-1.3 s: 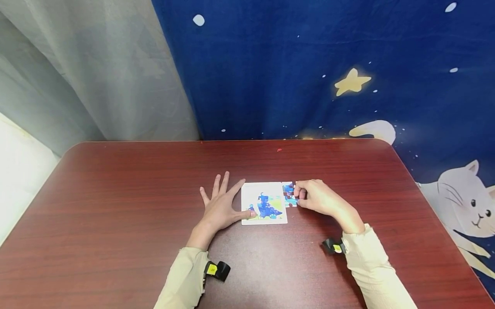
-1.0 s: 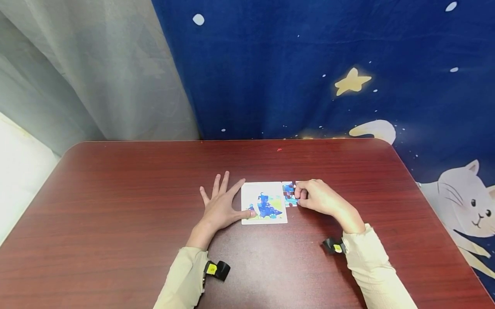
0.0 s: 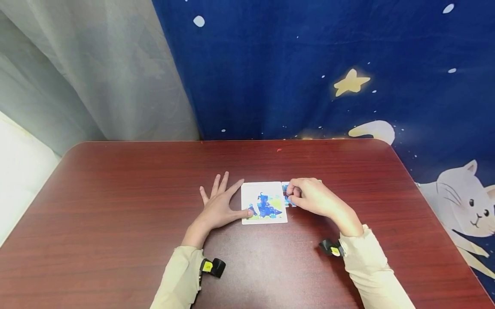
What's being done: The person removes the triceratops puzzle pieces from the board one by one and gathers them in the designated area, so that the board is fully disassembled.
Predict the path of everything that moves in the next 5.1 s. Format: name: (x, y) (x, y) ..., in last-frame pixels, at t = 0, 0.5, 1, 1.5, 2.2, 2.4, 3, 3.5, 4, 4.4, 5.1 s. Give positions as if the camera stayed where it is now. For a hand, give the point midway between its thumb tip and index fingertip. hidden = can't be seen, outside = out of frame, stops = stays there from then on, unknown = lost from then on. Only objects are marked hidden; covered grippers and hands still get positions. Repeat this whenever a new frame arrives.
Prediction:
dark blue jigsaw piece: (264, 202) (264, 202) (264, 203) (264, 202) (264, 202) (263, 201) (264, 200) (278, 190) (294, 188) (306, 192) (306, 200)
right hand: (286, 197) (261, 201) (262, 202) (262, 202) (262, 202) (262, 202) (263, 202) (277, 191) (293, 189) (305, 194) (305, 200)

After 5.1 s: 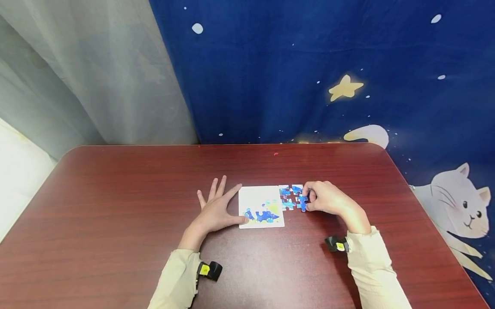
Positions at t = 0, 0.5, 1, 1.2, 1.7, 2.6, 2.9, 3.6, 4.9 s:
yellow-green jigsaw piece: (273, 207) (273, 207) (273, 207) (273, 207) (273, 207) (273, 205) (273, 205) (289, 189) (316, 202)
right hand: (302, 203) (302, 204) (302, 203) (302, 201) (277, 200) (271, 206) (271, 206) (289, 193) (316, 204)

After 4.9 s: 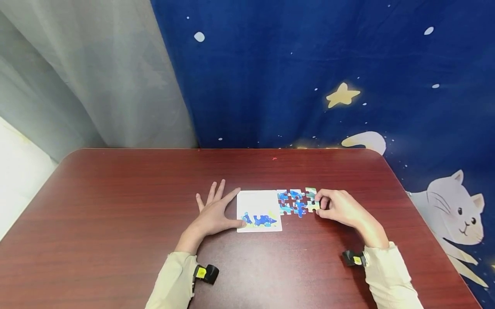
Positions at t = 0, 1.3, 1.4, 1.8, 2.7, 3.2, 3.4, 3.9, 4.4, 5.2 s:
blue and green corner jigsaw piece: (247, 221) (247, 221) (247, 221) (247, 221) (247, 221) (248, 220) (249, 220) (248, 220) (247, 221) (289, 219)
right hand: (314, 208) (316, 209) (316, 209) (314, 207) (248, 223) (246, 224) (246, 224) (246, 223) (247, 223) (290, 219)

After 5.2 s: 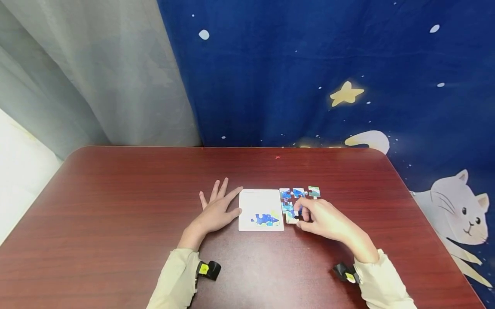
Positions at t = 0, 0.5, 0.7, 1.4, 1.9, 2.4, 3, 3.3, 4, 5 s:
right hand: (293, 217) (293, 224) (292, 225) (291, 224) (278, 221) (263, 221) stops

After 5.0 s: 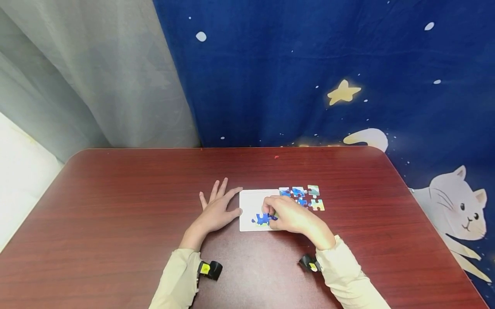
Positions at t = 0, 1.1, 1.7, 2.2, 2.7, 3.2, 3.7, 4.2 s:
blue jigsaw piece with pale edge: (262, 220) (298, 211) (307, 220) stops
right hand: (264, 219) (301, 211) (310, 220) (311, 220) (311, 221) (311, 220) (310, 215) (278, 217)

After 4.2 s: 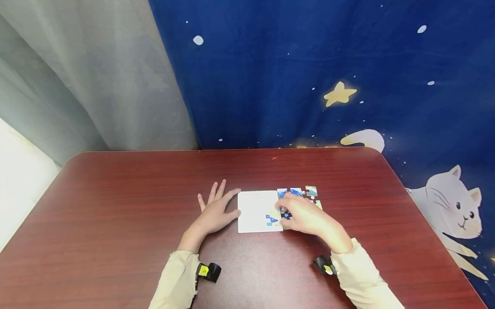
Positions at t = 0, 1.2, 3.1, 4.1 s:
blue and yellow corner jigsaw piece: (272, 220) (272, 220) (322, 220) (322, 221)
right hand: (276, 218) (271, 222) (323, 223) (322, 223)

